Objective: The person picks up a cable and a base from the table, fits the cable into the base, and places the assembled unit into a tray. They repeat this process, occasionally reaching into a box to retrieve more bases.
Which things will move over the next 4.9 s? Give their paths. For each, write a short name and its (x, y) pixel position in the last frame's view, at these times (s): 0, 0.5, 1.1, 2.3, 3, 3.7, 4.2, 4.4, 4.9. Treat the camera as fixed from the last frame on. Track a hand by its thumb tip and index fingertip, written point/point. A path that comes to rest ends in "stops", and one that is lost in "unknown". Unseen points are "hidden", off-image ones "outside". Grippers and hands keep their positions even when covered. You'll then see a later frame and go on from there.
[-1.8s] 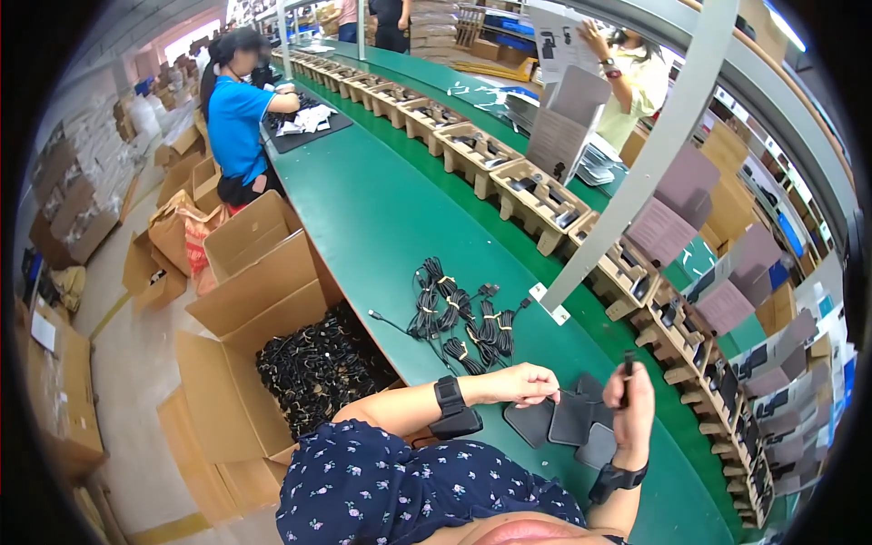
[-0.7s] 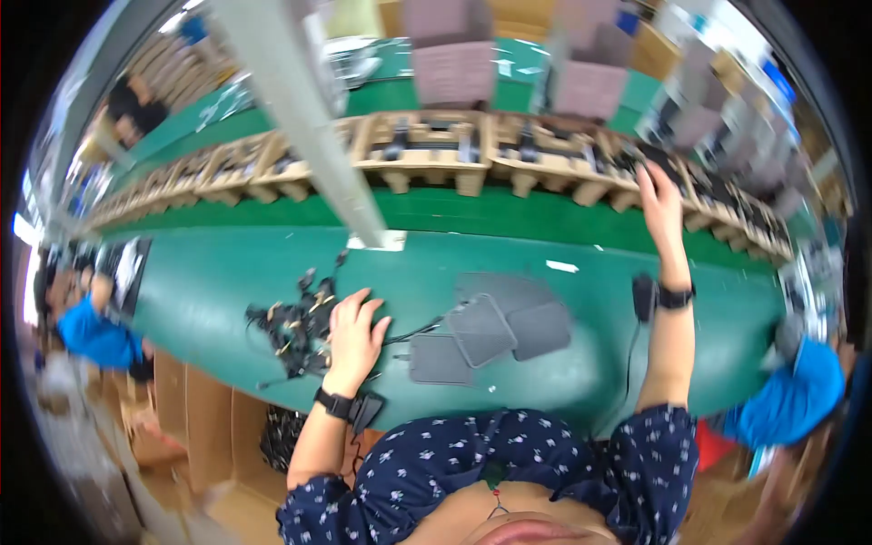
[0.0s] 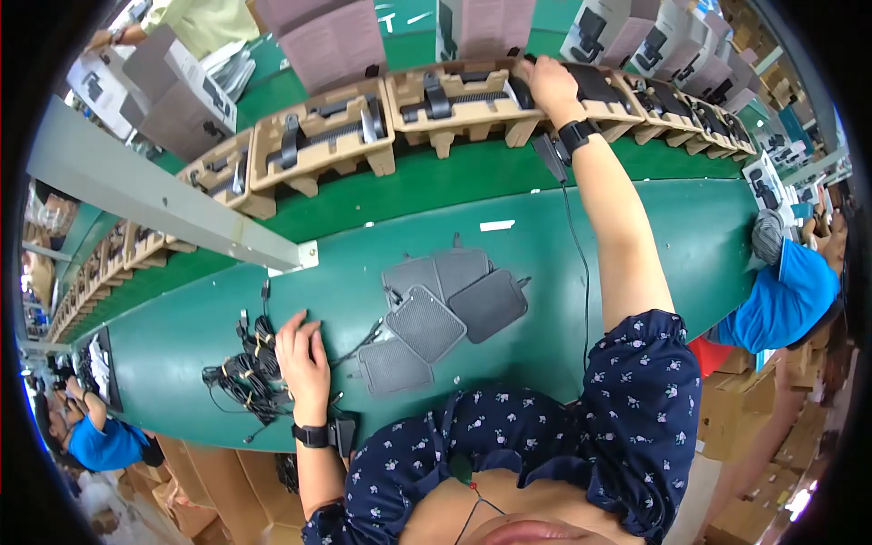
coiled black USB cable: (526, 65) (545, 64) hidden hidden hidden hidden hidden hidden hidden
coiled black USB cable: (264, 337) (264, 337) (264, 337) (267, 330) (244, 363) (233, 363) (277, 383) (293, 377) (445, 122)
flat black square base: (488, 305) (488, 305) (488, 305) (533, 69) (474, 101) stops
left hand: (317, 333)/(315, 324) (313, 332)/(314, 323) (290, 356)/(281, 340) (277, 332)/(259, 315) (275, 326)/(244, 318) (304, 380)/(302, 304) (321, 331)/(337, 329) (316, 337)/(332, 332) (314, 315)/(310, 303)
right hand: (527, 62)/(542, 63) (551, 64)/(556, 53) (514, 287)/(476, 233) (527, 56)/(544, 50) (321, 295)/(288, 261) (280, 331)/(274, 311) (313, 361)/(288, 330) (345, 353)/(314, 320) (473, 143)/(474, 110)

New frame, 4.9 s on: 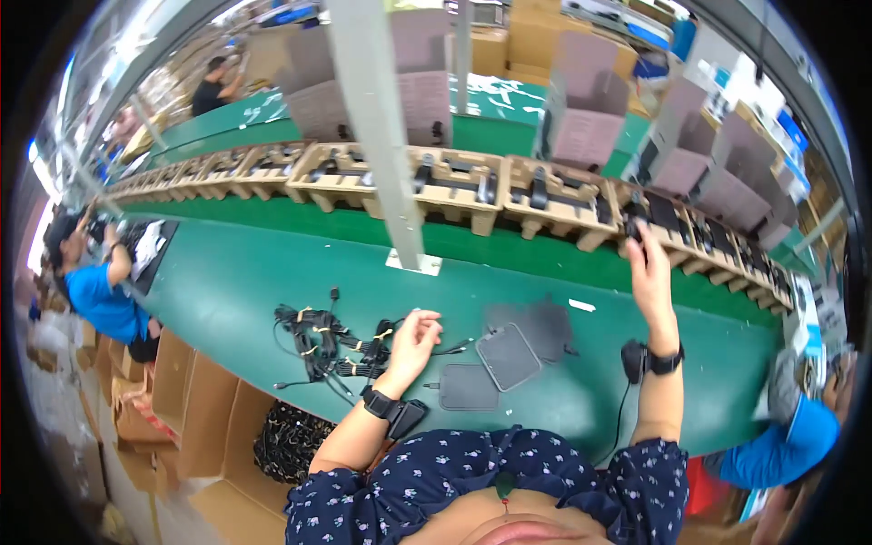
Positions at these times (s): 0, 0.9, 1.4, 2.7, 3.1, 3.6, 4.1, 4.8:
coiled black USB cable: (634, 222) (614, 184) (632, 193) (639, 213) hidden hidden hidden hidden
coiled black USB cable: (381, 338) (381, 338) (381, 338) (367, 335) (407, 309) (410, 315) (388, 325) (384, 388)
flat black square base: (548, 328) (548, 328) (548, 328) (554, 330) (626, 181) (599, 198) stops
left hand: (440, 325)/(440, 315) (420, 328)/(426, 325) (422, 330)/(428, 326) (364, 343)/(355, 334) (398, 319)/(392, 309) (415, 327)/(409, 318) (408, 334)/(383, 292) (408, 375)/(420, 384)
right hand: (630, 244)/(636, 222) (613, 180)/(626, 185) (634, 195)/(645, 193) (558, 321)/(550, 283) (632, 193)/(645, 185) (613, 208)/(617, 188) (421, 336)/(415, 315) (416, 398)/(383, 361)

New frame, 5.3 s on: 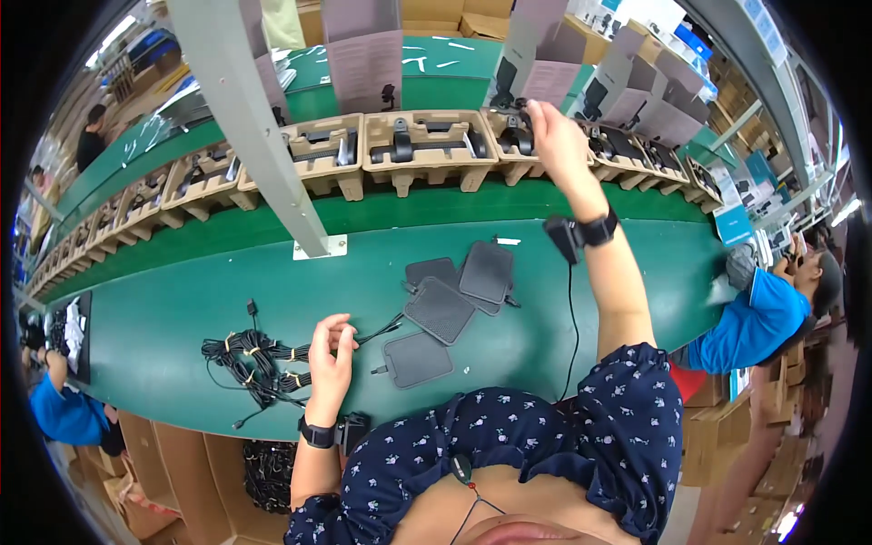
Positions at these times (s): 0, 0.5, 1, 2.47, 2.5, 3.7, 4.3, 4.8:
coiled black USB cable: (522, 109) (502, 112) (506, 122) (522, 139) (522, 139) hidden hidden hidden
coiled black USB cable: (289, 353) (289, 353) (289, 353) (286, 332) (287, 328) (323, 311) (257, 288) (330, 324)
flat black square base: (486, 271) (486, 271) (486, 271) (483, 266) (485, 259) (460, 151) stops
left hand: (349, 330)/(349, 316) (350, 331)/(353, 321) (348, 332)/(353, 326) (287, 341)/(281, 328) (287, 338)/(281, 325) (335, 323)/(324, 305) (380, 347)/(357, 306) (354, 329)/(362, 316)
right hand: (530, 107)/(532, 110) (499, 110)/(514, 113) (507, 126)/(516, 120) (492, 265)/(490, 241) (492, 253)/(493, 231) (371, 253)/(356, 222) (285, 253)/(280, 251) (360, 326)/(336, 302)

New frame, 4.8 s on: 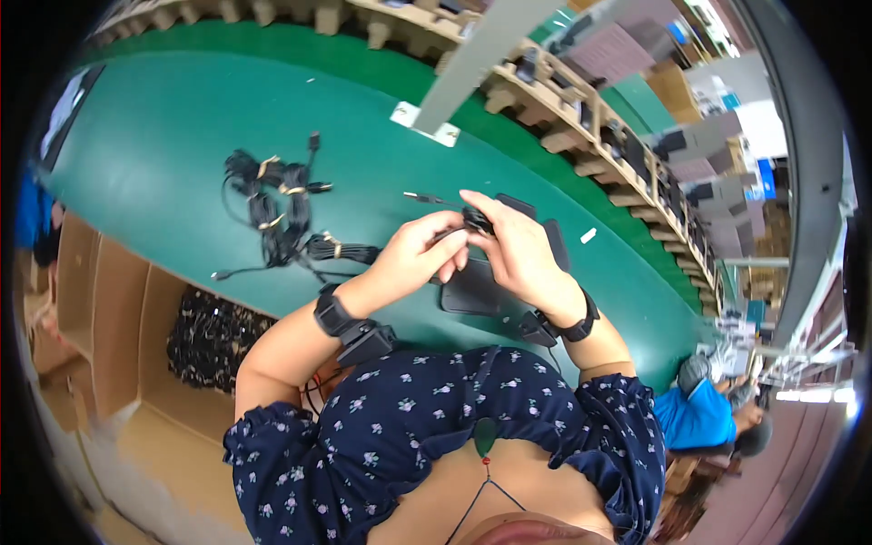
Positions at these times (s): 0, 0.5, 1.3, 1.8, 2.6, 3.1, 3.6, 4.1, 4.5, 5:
coiled black USB cable: (476, 221) (632, 137) (610, 129) (611, 131) (632, 151) hidden hidden hidden hidden hidden
coiled black USB cable: (339, 251) (339, 251) (339, 251) (339, 251) (339, 251) (351, 236) (413, 176) (431, 169) (521, 113) (468, 186)
coiled black USB cable: (297, 199) (297, 199) (297, 199) (297, 199) (297, 199) (297, 199) (316, 166) (336, 161) stops
flat black square base: (514, 250) (514, 250) (514, 250) (514, 250) (524, 202) (617, 114) (593, 120) (607, 113) stops
left hand: (461, 235)/(470, 226) (436, 224)/(440, 206) (432, 233)/(437, 220) (418, 203)/(427, 196) (400, 220)/(408, 185) (331, 250)/(332, 231) (393, 200)/(399, 168) (425, 192)/(437, 149) (480, 231)/(465, 171) (452, 207)/(464, 189)
right hand: (472, 236)/(467, 197) (627, 131)/(632, 135) (609, 132)/(615, 125) (604, 133)/(604, 122) (542, 217)/(541, 196) (638, 109)/(637, 100) (604, 116)/(607, 103) (436, 184)/(426, 143) (551, 109)/(500, 108) (473, 204)/(461, 169)

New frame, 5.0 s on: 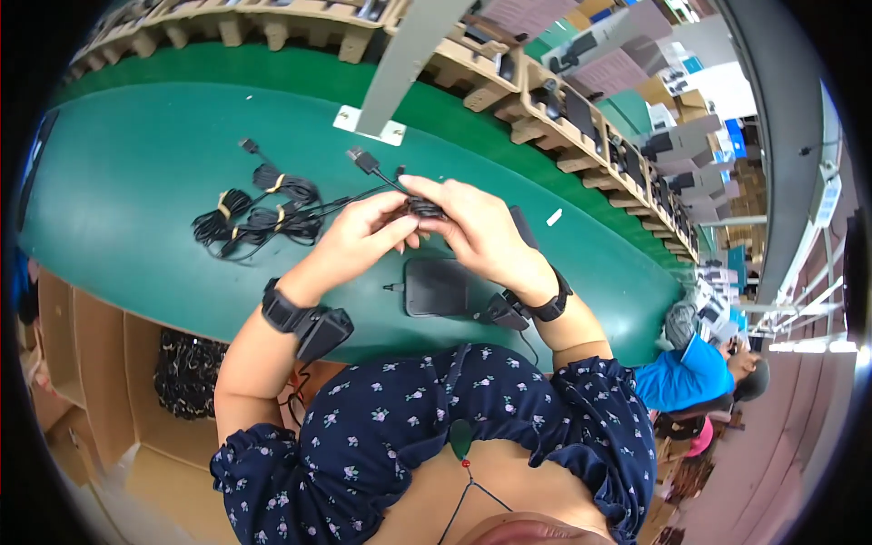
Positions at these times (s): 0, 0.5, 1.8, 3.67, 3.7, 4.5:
coiled black USB cable: (424, 207) (575, 90) (560, 82) (584, 102) (584, 102) hidden
coiled black USB cable: (285, 184) (285, 184) (312, 182) (372, 189) (372, 188) (479, 86)
left hand: (413, 224)/(425, 202) (267, 205)/(282, 173) (295, 202)/(297, 178) (374, 209)/(372, 188) (373, 205)/(372, 184) (411, 206)/(418, 217)
right hand: (436, 217)/(419, 182) (574, 90)/(580, 88) (554, 87)/(560, 84) (397, 175)/(380, 138) (389, 185)/(371, 144) (490, 82)/(454, 97)

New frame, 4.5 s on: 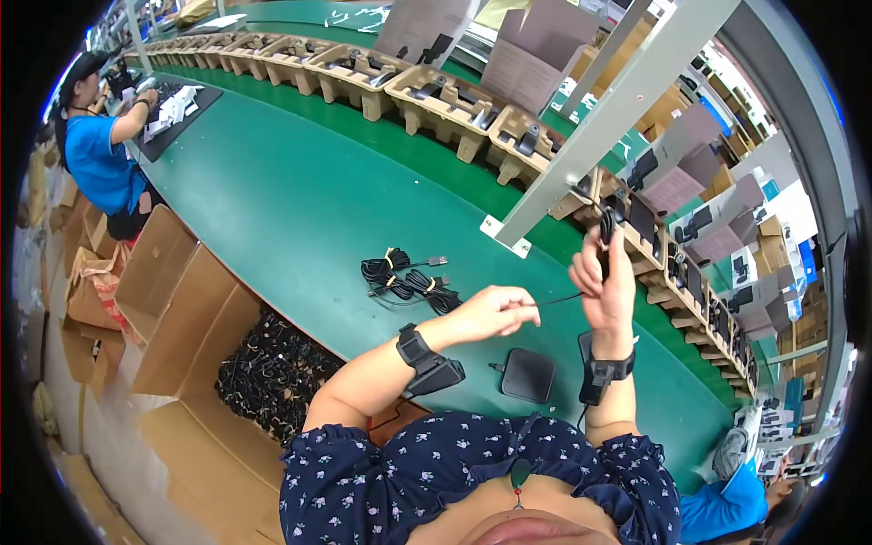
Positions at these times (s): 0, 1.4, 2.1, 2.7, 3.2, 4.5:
coiled black USB cable: (606, 234) (632, 193) (620, 182) (631, 198) (648, 227) (648, 227)
flat black square base: (587, 347) (587, 347) (587, 347) (587, 347) (599, 339) (606, 179)
left hand: (537, 311)/(538, 321) (508, 302)/(511, 291) (507, 297)/(510, 286) (494, 280)/(497, 273) (484, 275)/(487, 270) (476, 268)/(482, 257)
right hand: (614, 233)/(588, 239) (628, 187)/(631, 193) (624, 180)/(624, 176) (627, 202)/(628, 191) (577, 356)/(605, 319) (612, 183)/(622, 177)

